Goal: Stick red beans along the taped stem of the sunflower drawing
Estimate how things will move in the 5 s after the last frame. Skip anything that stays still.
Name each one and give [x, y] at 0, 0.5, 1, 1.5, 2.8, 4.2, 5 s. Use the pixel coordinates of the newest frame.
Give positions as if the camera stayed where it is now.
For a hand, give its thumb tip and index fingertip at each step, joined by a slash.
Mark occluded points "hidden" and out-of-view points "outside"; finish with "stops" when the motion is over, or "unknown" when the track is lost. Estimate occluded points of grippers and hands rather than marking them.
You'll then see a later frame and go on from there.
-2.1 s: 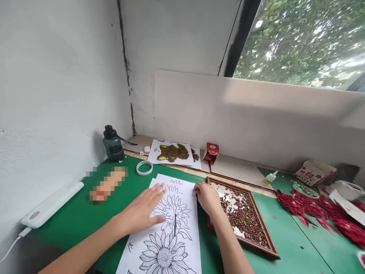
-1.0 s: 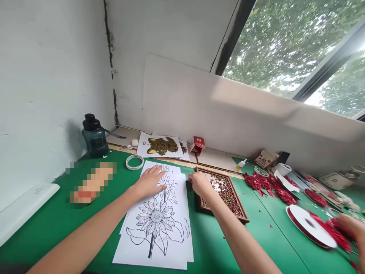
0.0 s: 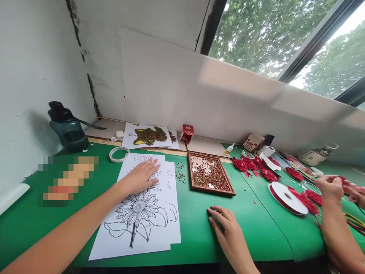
white tape roll: [119, 154] [119, 154] [119, 154] [119, 154] [119, 154] [140, 142] [149, 156]
left hand: [159, 179]/[161, 166] [165, 188]/[170, 176] [166, 190]/[171, 176] [166, 187]/[169, 172] [86, 174]/[64, 164] [142, 148]/[142, 151] [149, 159]/[147, 164]
right hand: [212, 216]/[208, 211] [199, 185]/[192, 182] [178, 173]/[173, 171] [183, 168]/[177, 169] [184, 170]/[177, 167] [178, 168]/[175, 159] [175, 173]/[168, 170]

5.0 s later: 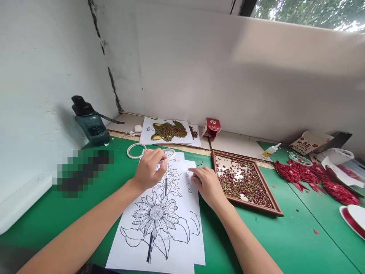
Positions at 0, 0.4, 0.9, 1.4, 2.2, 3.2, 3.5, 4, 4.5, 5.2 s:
white tape roll: [166, 155] [160, 158] [136, 172] [131, 170] [134, 178] stops
sunflower drawing sheet: [156, 212] [156, 212] [156, 212] [156, 212] [162, 218] [160, 222] stops
left hand: [166, 160]/[164, 165] [164, 153]/[159, 159] [153, 154]/[150, 161] [147, 156]/[146, 159] [154, 166]/[156, 161] [152, 170]/[156, 159] [153, 171]/[157, 157] [153, 169]/[155, 160] stops
right hand: [196, 176]/[188, 171] [197, 176]/[192, 178] [200, 176]/[192, 176] [212, 174]/[203, 169] [202, 176]/[195, 170] [206, 176]/[196, 166] [204, 177]/[193, 167] [201, 176]/[193, 174] [202, 175]/[194, 169] [202, 176]/[194, 168]

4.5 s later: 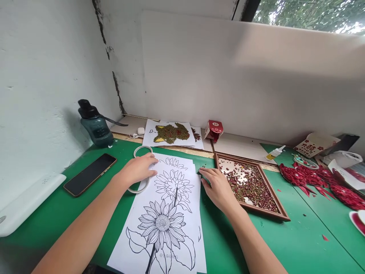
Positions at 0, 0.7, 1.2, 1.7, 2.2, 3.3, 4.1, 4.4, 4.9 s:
white tape roll: [137, 181] [138, 182] [137, 181] [138, 179] [150, 170] [192, 170] [192, 175] [190, 175] [188, 172]
sunflower drawing sheet: [162, 223] [162, 224] [162, 220] [164, 213] [166, 210] stops
left hand: [156, 171]/[158, 163] [158, 171]/[159, 163] [155, 171]/[158, 160] [154, 168]/[157, 160] [161, 154]/[163, 153] [189, 184]/[193, 180] [188, 182]/[191, 163] [191, 187]/[192, 166] [186, 177]/[186, 173]
right hand: [205, 178]/[197, 172] [206, 179]/[197, 171] [203, 179]/[196, 176] [200, 179]/[193, 175] [198, 178]/[192, 172] [198, 176]/[195, 180] [187, 186]/[188, 190] [186, 189]/[189, 196] [194, 183]/[187, 180]

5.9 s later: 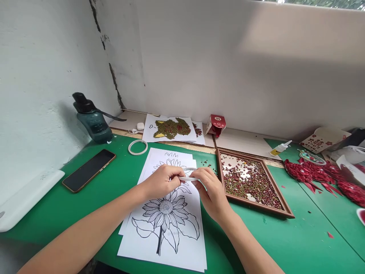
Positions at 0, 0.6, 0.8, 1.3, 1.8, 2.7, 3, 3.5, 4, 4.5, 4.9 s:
bean mosaic picture sheet: [171, 129] [171, 129] [171, 129] [171, 129] [171, 129] [171, 129] [171, 129] [171, 129] [172, 127] [177, 122] [177, 120]
left hand: [177, 180]/[183, 186] [174, 180]/[182, 186] [178, 178]/[185, 185] [177, 181]/[184, 186] [174, 180]/[183, 186] [176, 177]/[183, 184] [179, 175]/[187, 180] [167, 148]/[172, 146] [162, 134]/[162, 129] [168, 123]/[173, 117] [167, 117]/[173, 113]
right hand: [195, 179]/[189, 179] [195, 179]/[189, 180] [195, 179]/[191, 180] [195, 180]/[189, 181] [194, 180]/[189, 181] [196, 180]/[191, 180] [197, 179]/[192, 179] [198, 179]/[193, 178] [201, 178]/[197, 178] [199, 178]/[195, 178] [200, 176]/[196, 175]

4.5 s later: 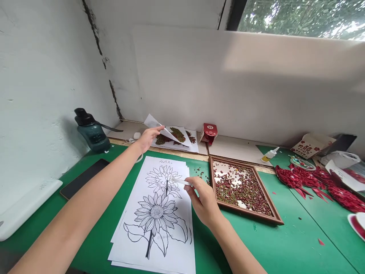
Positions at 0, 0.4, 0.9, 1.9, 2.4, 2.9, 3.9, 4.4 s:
white tape roll: [181, 182] [181, 180] [179, 183] [180, 184] [186, 181] [190, 176] [173, 171] [170, 174]
bean mosaic picture sheet: [168, 132] [169, 130] [163, 138] [159, 139] stops
left hand: [161, 133]/[166, 127] [160, 127]/[166, 124] [154, 149]/[153, 144] [171, 181]/[183, 175] [169, 179]/[177, 174] [167, 173]/[169, 155] [177, 183]/[175, 183] [178, 183]/[176, 183]
right hand: [188, 186]/[184, 185] [190, 183]/[186, 182] [186, 185]/[182, 185] [189, 180]/[185, 182] [195, 175]/[191, 177] [199, 173]/[196, 175] [183, 186]/[181, 177] [183, 186]/[181, 190]

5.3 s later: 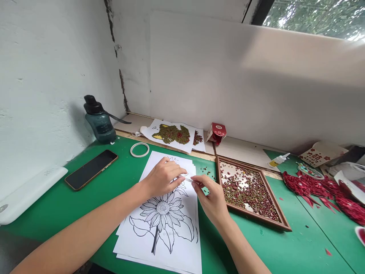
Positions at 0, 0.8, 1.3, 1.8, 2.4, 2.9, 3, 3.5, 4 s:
white tape roll: [179, 174] [173, 165] [174, 163] [175, 162] [184, 168] [182, 170] [180, 171] [174, 172] [165, 214]
left hand: [185, 178]/[187, 175] [181, 171]/[180, 175] [181, 168]/[180, 170] [181, 169]/[181, 171] [188, 179]/[188, 178] [187, 179]/[189, 178] [186, 178]/[188, 176] [183, 173]/[183, 173] [167, 223]/[175, 205]
right hand: [194, 182]/[191, 182] [202, 179]/[196, 175] [199, 183]/[193, 179] [201, 178]/[198, 172] [192, 183]/[193, 185] [194, 183]/[192, 186] [194, 183]/[193, 186] [196, 181]/[193, 181] [185, 190]/[183, 194]

